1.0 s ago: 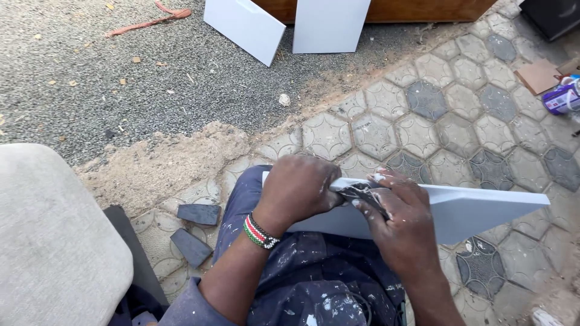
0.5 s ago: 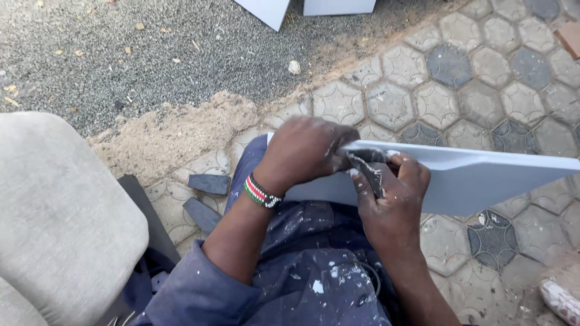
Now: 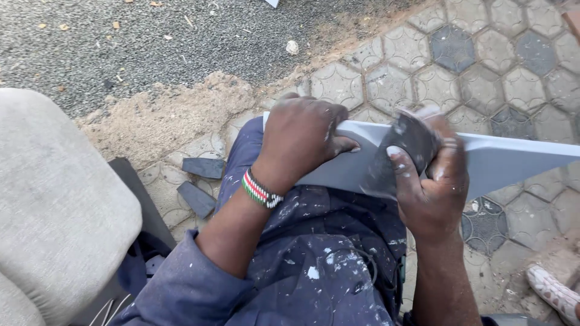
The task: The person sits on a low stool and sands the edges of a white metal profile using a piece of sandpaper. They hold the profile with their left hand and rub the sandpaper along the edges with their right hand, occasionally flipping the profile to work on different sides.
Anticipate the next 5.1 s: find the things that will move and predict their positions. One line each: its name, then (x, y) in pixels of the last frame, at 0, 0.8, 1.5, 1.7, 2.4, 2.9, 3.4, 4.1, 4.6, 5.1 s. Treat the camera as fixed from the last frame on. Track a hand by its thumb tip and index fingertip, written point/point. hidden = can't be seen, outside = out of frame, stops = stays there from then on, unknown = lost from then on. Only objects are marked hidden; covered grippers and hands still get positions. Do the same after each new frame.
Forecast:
white flat profile panel: (421, 163) (410, 156) (411, 156) (409, 156) (410, 154) (398, 143) (399, 146) (400, 151) (404, 157) (404, 151)
folded dark sandpaper piece: (401, 154) (351, 121) (337, 123) (356, 132) (373, 146) (370, 128) (363, 129) (348, 132) (389, 157) (373, 162)
left hand: (357, 148)/(332, 134) (358, 129)/(310, 64) (340, 126)/(309, 66) (349, 135)/(307, 68) (357, 148)/(332, 119) (353, 137)/(329, 114) (348, 144)/(326, 116) (347, 144)/(328, 121) (350, 157)/(331, 131) (335, 157)/(330, 153)
right hand: (397, 152)/(426, 122) (369, 128)/(343, 100) (362, 123)/(333, 104) (375, 137)/(358, 117) (382, 145)/(367, 133) (365, 126)/(360, 119) (361, 120)/(352, 118) (354, 128)/(343, 121) (383, 154)/(384, 143) (381, 168)/(373, 152)

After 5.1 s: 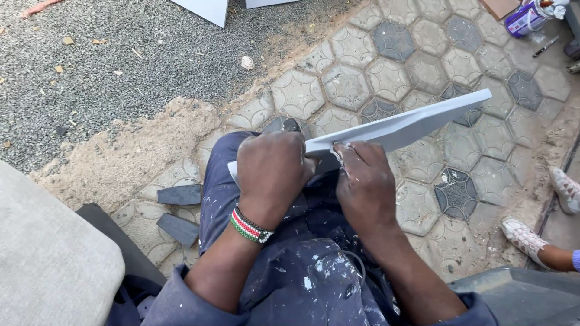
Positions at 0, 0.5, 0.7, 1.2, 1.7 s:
folded dark sandpaper piece: (338, 154) (346, 159) (350, 160) stops
left hand: (303, 156)/(297, 154) (316, 167)/(308, 160) (321, 169)/(313, 161) (322, 169)/(314, 159) (318, 164)/(320, 167)
right hand: (345, 158)/(335, 145) (355, 166)/(341, 152) (358, 162)/(347, 153) (363, 159)/(352, 151) (351, 162)/(350, 150)

